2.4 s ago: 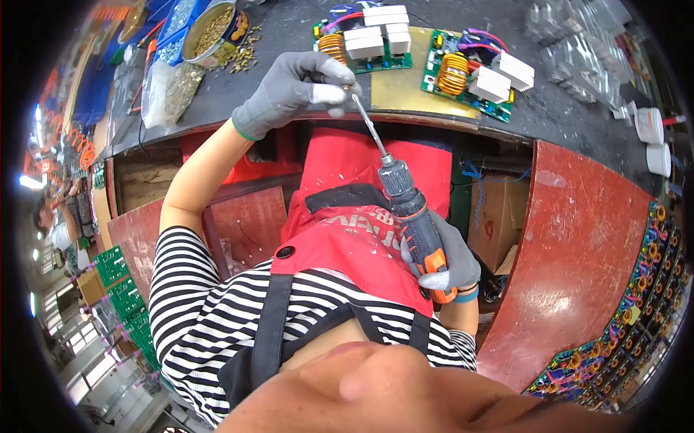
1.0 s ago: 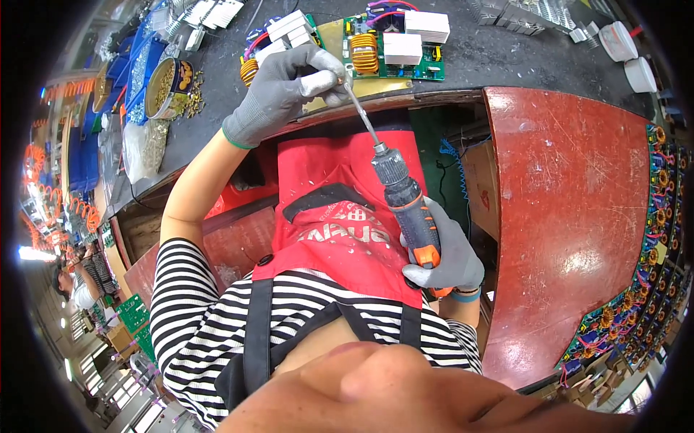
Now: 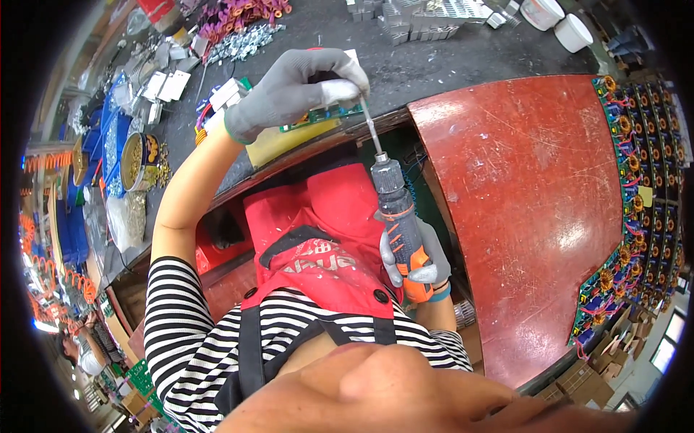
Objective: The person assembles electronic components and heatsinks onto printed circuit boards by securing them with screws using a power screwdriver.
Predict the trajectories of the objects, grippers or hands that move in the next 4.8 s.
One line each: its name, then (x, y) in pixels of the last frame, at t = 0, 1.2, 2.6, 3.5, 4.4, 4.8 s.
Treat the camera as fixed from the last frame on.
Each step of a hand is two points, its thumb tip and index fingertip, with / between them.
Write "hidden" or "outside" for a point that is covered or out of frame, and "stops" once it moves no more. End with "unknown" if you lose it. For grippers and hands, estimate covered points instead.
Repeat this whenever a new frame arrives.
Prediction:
orange and gray electric screwdriver: (400, 222) (425, 207) (407, 224) (384, 217) stops
green circuit board with copper coil: (320, 111) (320, 111) (345, 98) (357, 108) (348, 116) (349, 118)
small aluminum heatsink: hidden outside (354, 97) hidden hidden hidden
left hand: (351, 93)/(361, 94) outside (359, 91)/(363, 77) (355, 95)/(361, 76) (358, 95)/(350, 79) (356, 93)/(354, 77)
right hand: (415, 277)/(381, 216) (430, 255)/(411, 191) (409, 268)/(395, 204) (385, 250)/(372, 205) stops

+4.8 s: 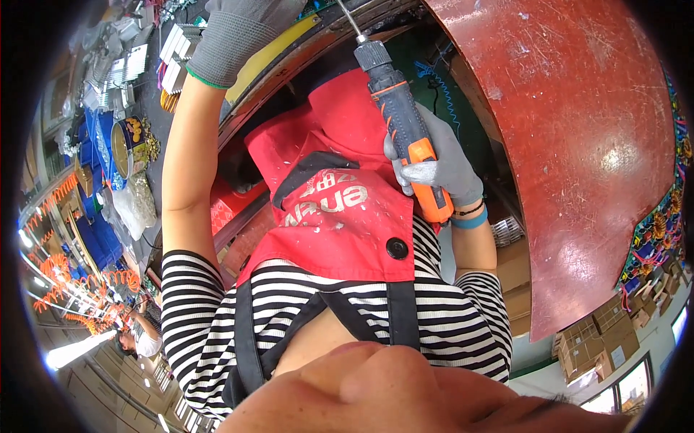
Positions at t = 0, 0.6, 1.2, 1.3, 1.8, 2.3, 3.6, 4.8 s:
orange and gray electric screwdriver: (403, 128) (396, 131) (393, 130) (397, 129) (505, 26) outside stops
green circuit board with copper coil: (317, 5) (319, 5) (326, 1) outside outside (227, 3) stops
left hand: outside outside outside outside (319, 2)/outside (107, 171)/(105, 171) (100, 179)/(94, 179) (186, 116)/(183, 105)
right hand: (403, 173)/(387, 109) (393, 173)/(383, 117) (393, 170)/(379, 117) (397, 168)/(381, 114) outside unknown

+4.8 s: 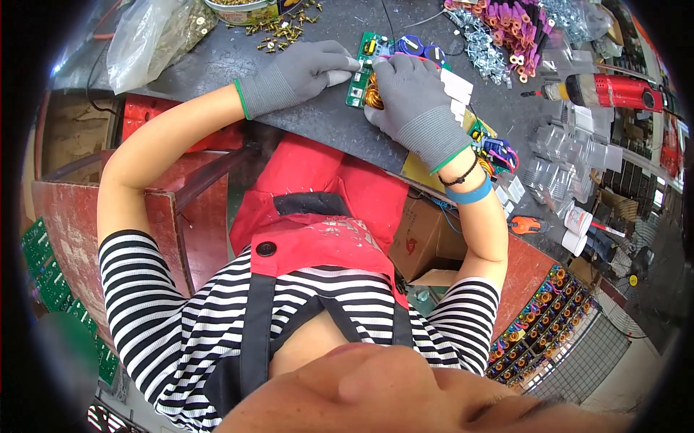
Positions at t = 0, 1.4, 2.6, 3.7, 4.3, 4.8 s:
green circuit board with copper coil: (493, 162) (496, 161) (483, 148) stops
left hand: (342, 77)/(353, 67) (431, 159)/(449, 152) (432, 163)/(445, 140) (459, 107)/(467, 87) (509, 3)/outside outside

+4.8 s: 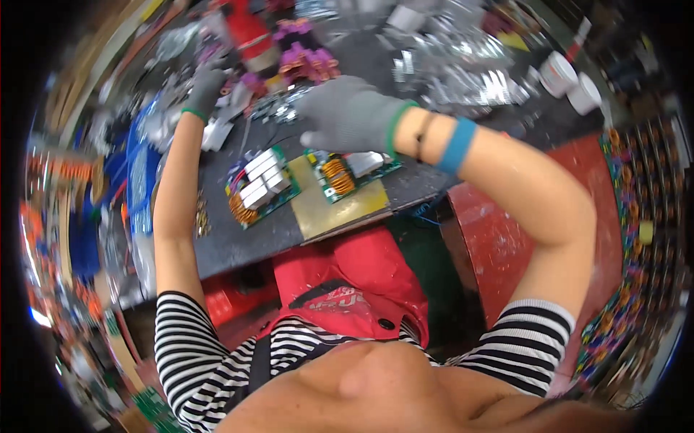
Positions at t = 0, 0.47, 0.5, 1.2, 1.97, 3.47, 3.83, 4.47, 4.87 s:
red pneumatic screwdriver: (249, 35) (249, 35) (249, 35) (249, 35) (218, 30) (126, 200) (181, 211) (186, 244) (190, 240)
black cable with pink ring terminals: hidden (196, 251) (195, 251) (204, 268) stops
black cable with pink ring terminals: hidden (223, 252) (233, 254) (272, 237) stops
left hand: (197, 87)/(202, 77) (183, 271)/(189, 248) (181, 275)/(184, 253) (189, 281)/(195, 271) (158, 275)/(154, 263) (137, 257)/(152, 241) (264, 295)/(273, 276) (256, 290)/(273, 276) (245, 281)/(279, 278)
right hand: (289, 157)/(288, 135) (239, 259)/(214, 246) (248, 261)/(223, 248) (285, 241)/(275, 224) (193, 43)/(206, 27) (112, 216)/(112, 214) (164, 234)/(158, 217) (169, 257)/(159, 231) (175, 253)/(162, 226)

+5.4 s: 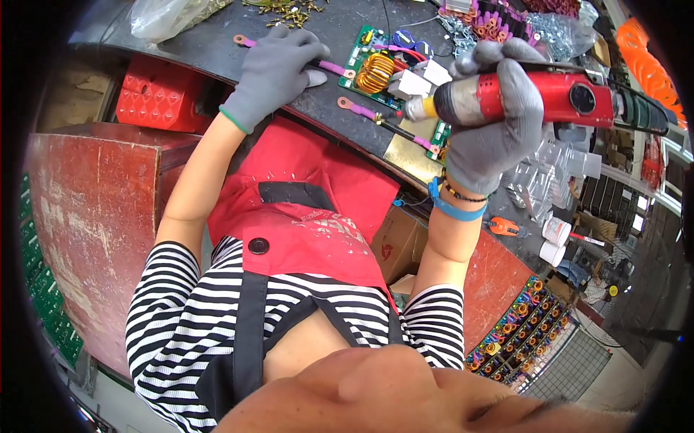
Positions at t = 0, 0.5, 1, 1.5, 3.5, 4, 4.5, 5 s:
red pneumatic screwdriver: (526, 100) (496, 44) (469, 35) (456, 28) (522, 163) (522, 171) (537, 145) (534, 142)
left hand: (320, 71)/(324, 47) (326, 78)/(338, 65) (326, 78)/(339, 67) (324, 75)/(338, 67) (390, 205)/(406, 178) (395, 207)/(409, 171) (406, 148)/(421, 124) (405, 135)/(423, 129)
right hand: (517, 74)/(510, 41) (485, 12)/outside outside outside (505, 183)/(513, 150) (502, 173)/(509, 164) (540, 136)/(554, 125) (534, 125)/(554, 123)

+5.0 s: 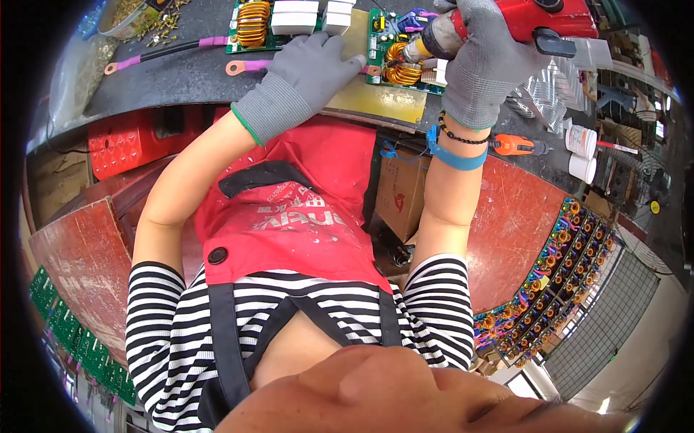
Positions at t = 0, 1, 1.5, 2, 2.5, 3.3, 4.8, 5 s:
red pneumatic screwdriver: (504, 22) (480, 23) (482, 32) (486, 25) outside hidden hidden hidden
green circuit board with copper coil: (287, 22) (287, 22) (287, 22) (287, 22) (305, 15) (241, 35) (148, 58) (148, 58)
green circuit board with copper coil: (412, 52) (412, 52) (412, 52) (412, 52) (444, 62) (370, 72) stops
black cable with pink ring terminals: (169, 51) (169, 51) (169, 51) (169, 51) (156, 87) hidden hidden hidden
black cable with pink ring terminals: (304, 67) (301, 64) (302, 66) (301, 65) (364, 59) outside (141, 31) (141, 31)
left hand: (338, 71)/(359, 56) (336, 73)/(361, 55) (340, 75)/(365, 60) (327, 81)/(357, 62) (249, 68)/(249, 39) outside/(194, 8) unknown
right hand: outside outside (421, 9)/outside (436, 9)/outside (372, 71)/(381, 57) (283, 7)/(302, 7) unknown

